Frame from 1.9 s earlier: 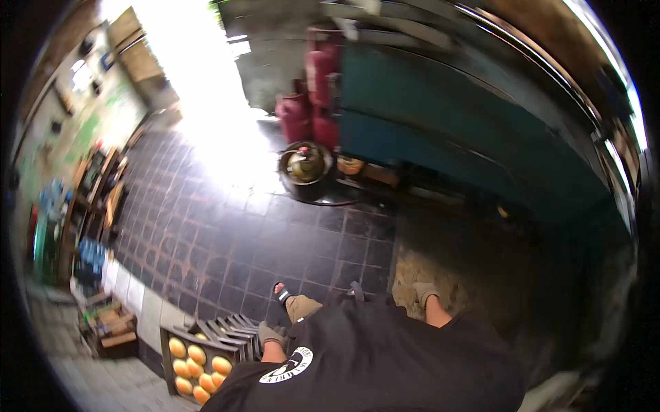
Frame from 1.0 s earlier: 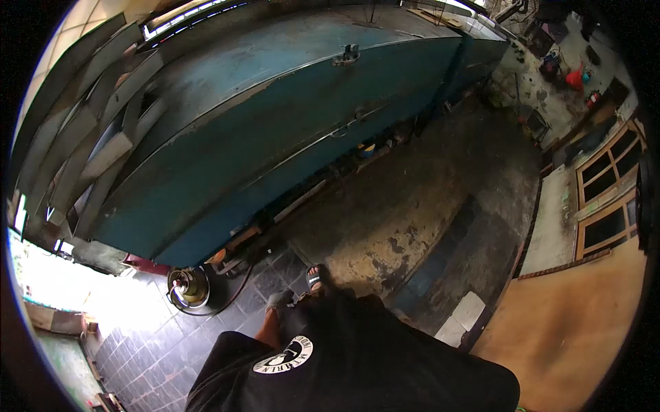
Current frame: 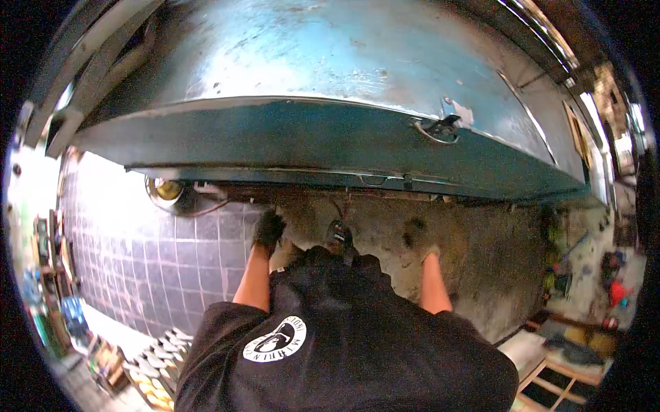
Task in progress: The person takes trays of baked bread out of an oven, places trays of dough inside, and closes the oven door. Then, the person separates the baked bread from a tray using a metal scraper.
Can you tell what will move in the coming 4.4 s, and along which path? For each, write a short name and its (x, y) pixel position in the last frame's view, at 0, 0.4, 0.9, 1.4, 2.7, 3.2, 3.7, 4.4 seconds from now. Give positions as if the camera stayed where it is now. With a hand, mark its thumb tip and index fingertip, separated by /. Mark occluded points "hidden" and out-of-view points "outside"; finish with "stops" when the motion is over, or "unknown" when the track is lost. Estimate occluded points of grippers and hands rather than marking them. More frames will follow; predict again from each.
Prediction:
blue lower oven door: (361, 184) (354, 183) (338, 200) (318, 206) (356, 191) (362, 183) stops
left hand: (280, 224)/(279, 216) (317, 181)/(318, 172) (311, 174)/(312, 175) (311, 225)/(310, 227) (321, 165)/(316, 163) (310, 200)/(310, 188) (282, 278)/(281, 277) (263, 336)/(261, 333)
right hand: (408, 233)/(410, 222) (399, 192)/(396, 180) (385, 202)/(379, 191) (387, 194)/(383, 197) (384, 196)/(386, 199) (408, 252)/(406, 247) (384, 308)/(385, 307) (349, 332)/(356, 327)

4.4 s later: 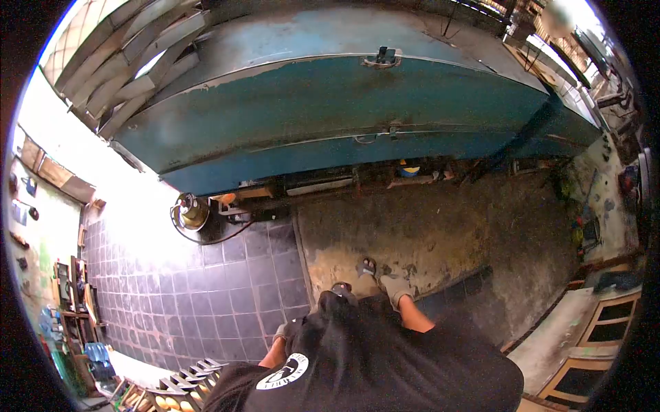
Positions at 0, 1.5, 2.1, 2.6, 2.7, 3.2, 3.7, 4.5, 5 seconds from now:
left hand: (299, 323)/(297, 323) (351, 347)/(348, 343) (363, 341)/(359, 337) (364, 340)/(357, 341) (364, 340)/(357, 340) (363, 335)/(353, 339) (374, 336)/(362, 343) (350, 334)/(349, 330) (371, 354)/(367, 348)
right hand: (382, 275)/(389, 277) (434, 296)/(436, 299) (419, 317)/(420, 314) (419, 305)/(421, 305) (419, 308)/(419, 305) (426, 318)/(427, 315) (439, 315)/(442, 317) (454, 309)/(456, 313) (433, 327)/(439, 329)

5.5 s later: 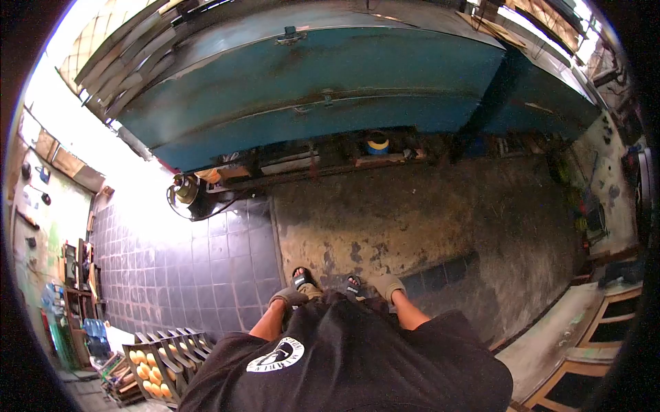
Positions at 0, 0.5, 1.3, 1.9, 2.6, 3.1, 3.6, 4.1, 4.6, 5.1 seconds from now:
long flat metal scraper: (391, 20) (391, 20) (391, 20) (391, 20) (391, 20) (391, 20) (391, 20) (366, 22) (265, 98) (184, 235)
left hand: (306, 300)/(300, 298) (289, 321)/(283, 326) (271, 383)/(273, 380) (279, 388)/(282, 387) (227, 319)/(229, 318) (255, 222)/(255, 225) (250, 186)/(252, 188) (283, 182)/(284, 187) (235, 161)/(238, 159) (144, 253)/(151, 248)
right hand: (371, 281)/(378, 282) (375, 305)/(375, 307) (292, 314)/(300, 311) (253, 325)/(257, 325) (325, 287)/(329, 283) (343, 151)/(351, 157) (367, 4)/(381, 2) (375, 18)/(378, 11) (283, 87)/(281, 88) (184, 223)/(190, 223)

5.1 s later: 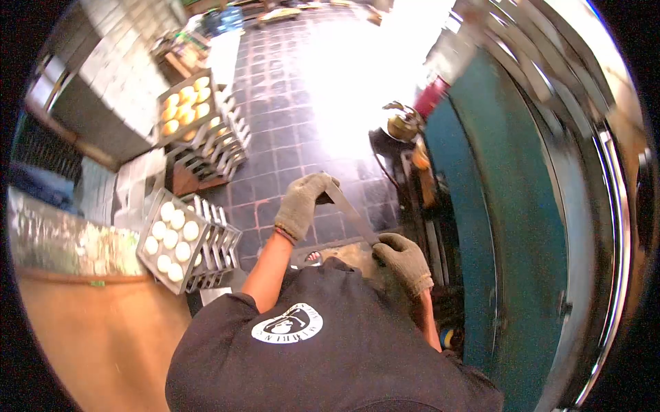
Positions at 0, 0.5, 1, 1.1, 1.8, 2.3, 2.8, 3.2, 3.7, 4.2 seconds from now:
long flat metal scraper: (361, 227) (278, 186) (236, 133) (229, 137) (188, 122) (193, 129) (173, 112) (181, 110) (176, 109) (165, 103)
golden baked bun: (170, 128) (170, 128) (170, 128) (170, 128) (170, 128) (170, 128) (151, 116) stops
left hand: (327, 180)/(338, 186) (232, 160)/(242, 164) (191, 129)/(198, 127) (187, 134)/(193, 132) (169, 203)/(170, 205) (166, 185)/(166, 187) (169, 198)/(170, 200) (175, 193)/(176, 194) (171, 193)/(173, 197) (170, 192)/(171, 198)
right hand: (379, 247)/(378, 241) (267, 177)/(275, 179) (225, 108)/(236, 114) (215, 110)/(225, 115) (171, 110)/(181, 112) (175, 121)/(183, 122) (154, 108)/(161, 109) (164, 108)/(170, 107) (165, 107)/(170, 107) (154, 100)/(159, 101)

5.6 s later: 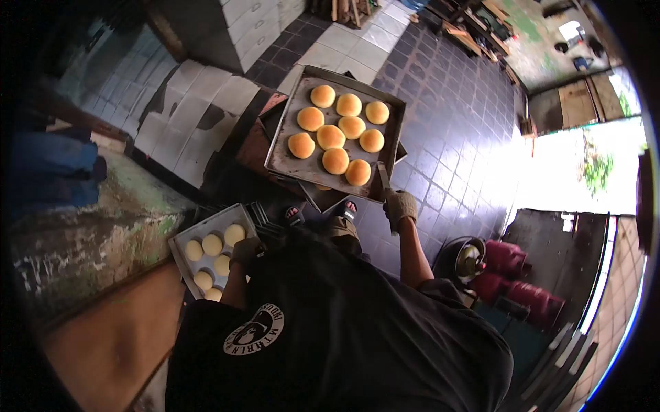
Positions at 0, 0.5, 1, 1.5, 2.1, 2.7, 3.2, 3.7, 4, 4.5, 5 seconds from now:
long flat metal scraper: (387, 192) (380, 182) (383, 182) (396, 171) (397, 141) (402, 143) (399, 126) (409, 119) (410, 118) (409, 119) (373, 132)
golden baked bun: (377, 112) (377, 112) (377, 112) (377, 112) (377, 112) (377, 112) (378, 100) (380, 94) (379, 94) (377, 103) (374, 109)
left hand: (262, 249)/(262, 247) (260, 241)/(255, 243) (253, 256)/(254, 255) (256, 258)/(259, 258) (298, 252)/(297, 249) (328, 259)/(325, 258) (332, 260)/(330, 256) (333, 256)/(331, 253) (332, 259)/(330, 256) (335, 261)/(333, 256) (333, 267)/(330, 264)
right hand: (389, 190)/(386, 204) (379, 163)/(383, 171) (375, 169)/(380, 174) (395, 161)/(400, 168) (394, 132)/(398, 141) (398, 136)/(404, 145) (393, 113)/(397, 122) (404, 108)/(406, 116) (404, 104)/(401, 110) (405, 105)/(402, 113) (364, 124)/(372, 133)

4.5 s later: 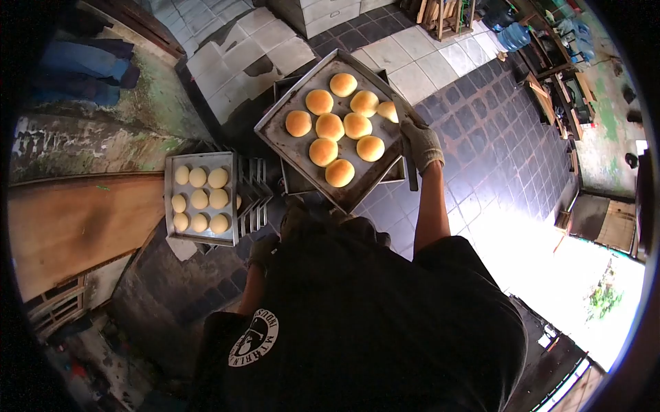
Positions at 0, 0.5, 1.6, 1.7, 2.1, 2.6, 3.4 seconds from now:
long flat metal scraper: (406, 140) (365, 139) (349, 123) (351, 121) (353, 105) (357, 98) (394, 149)
golden baked bun: (343, 84) (343, 84) (343, 84) (343, 84) (338, 73) (333, 63) (342, 73)
left hand: (277, 244)/(277, 239) (274, 249)/(273, 244) (256, 259)/(259, 260) (254, 258)/(256, 258) (252, 252)/(256, 253) (262, 254)/(263, 253) (263, 257)/(261, 254)
right hand: (407, 123)/(403, 131) (358, 127)/(364, 139) (345, 114)/(352, 121) (347, 106)/(353, 115) (346, 93)/(348, 103) (352, 81)/(351, 95) (399, 129)/(391, 137)

